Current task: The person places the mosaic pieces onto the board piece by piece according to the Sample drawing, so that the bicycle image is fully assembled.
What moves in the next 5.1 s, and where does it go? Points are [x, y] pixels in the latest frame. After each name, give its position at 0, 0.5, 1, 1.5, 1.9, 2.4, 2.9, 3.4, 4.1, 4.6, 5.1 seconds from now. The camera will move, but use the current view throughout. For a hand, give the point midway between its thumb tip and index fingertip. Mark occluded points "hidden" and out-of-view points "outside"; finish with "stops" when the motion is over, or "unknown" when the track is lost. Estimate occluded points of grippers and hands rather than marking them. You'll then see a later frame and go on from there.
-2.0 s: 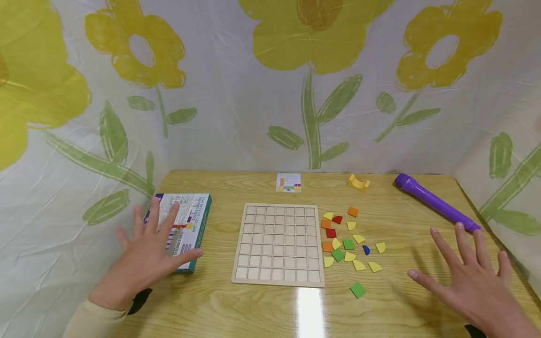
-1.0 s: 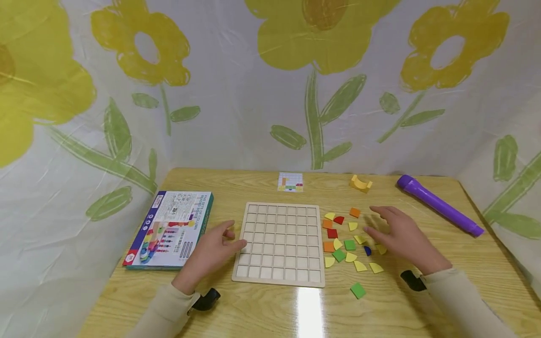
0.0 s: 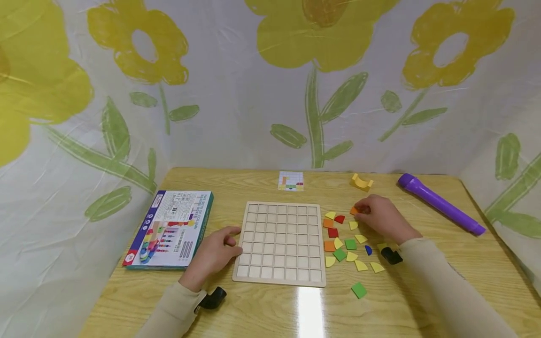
orange square mosaic tile: [355, 211] [349, 211] [307, 214] [270, 224] [262, 226] stops
right hand: [345, 211] [340, 211] [300, 214] [264, 223] [255, 224] [254, 225] [256, 225] [297, 223] [321, 242] stops

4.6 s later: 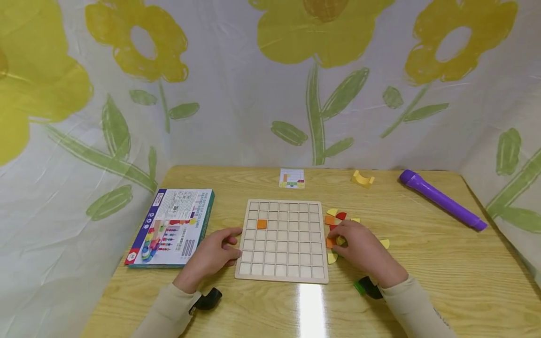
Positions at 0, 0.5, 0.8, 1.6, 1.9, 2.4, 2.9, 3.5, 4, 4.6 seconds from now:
orange square mosaic tile: [330, 242] [331, 243] [332, 243] [320, 239] [289, 234] [261, 233] stops
right hand: [322, 242] [322, 243] [322, 244] [312, 239] [281, 234] [255, 232] [254, 232] [254, 232] [254, 232] [266, 224]

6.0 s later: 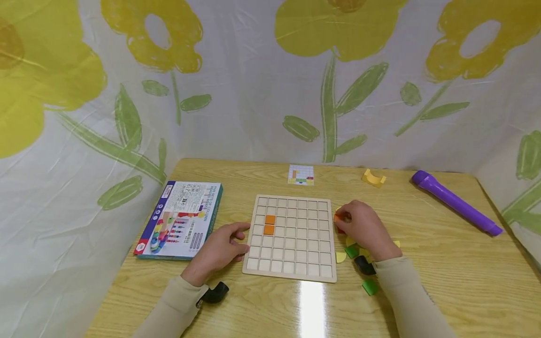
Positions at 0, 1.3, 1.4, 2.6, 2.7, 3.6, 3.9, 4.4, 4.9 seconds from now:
orange square mosaic tile: [338, 218] [337, 219] [337, 219] [273, 232] [271, 235] [267, 240] stops
right hand: [328, 218] [331, 218] [331, 218] [268, 232] [264, 235] stops

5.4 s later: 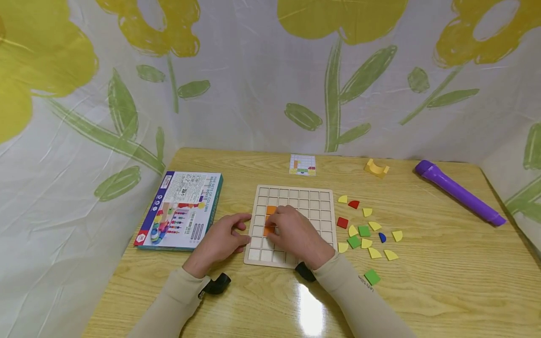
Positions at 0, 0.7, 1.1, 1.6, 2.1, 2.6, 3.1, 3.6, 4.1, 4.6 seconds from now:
yellow quarter-circle mosaic tile: [397, 236] [397, 236] [397, 236] [397, 236] [397, 236] [398, 234] [395, 234] [351, 214] [291, 207] [281, 211]
right hand: [263, 230] [277, 224] [305, 223] [362, 227] [392, 235] [389, 236] [383, 234] [342, 215] [283, 208] [274, 210]

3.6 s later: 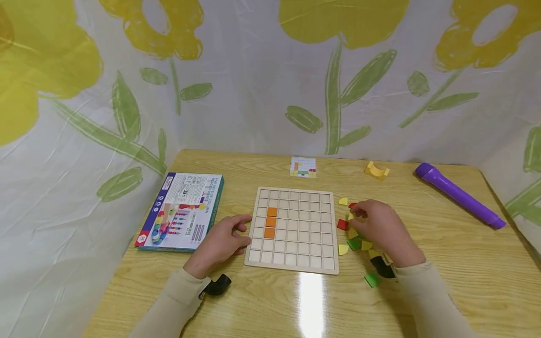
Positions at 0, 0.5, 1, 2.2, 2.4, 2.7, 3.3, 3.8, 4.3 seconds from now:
yellow quarter-circle mosaic tile: [351, 216] [291, 209] [281, 212] stops
right hand: [342, 217] [284, 209] [274, 211] [274, 212] [274, 212] [274, 212] [295, 205] [338, 199] [336, 201]

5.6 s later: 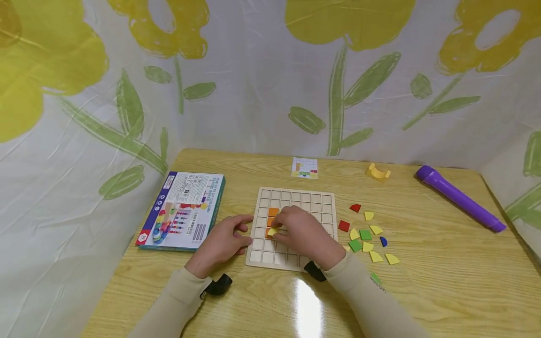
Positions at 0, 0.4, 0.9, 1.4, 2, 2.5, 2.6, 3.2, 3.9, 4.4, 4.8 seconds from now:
yellow quarter-circle mosaic tile: [272, 232] [258, 245] stops
right hand: [268, 232] [255, 242] [254, 242] [253, 243] [255, 243] [281, 242] [292, 242] [348, 237] [361, 257] stops

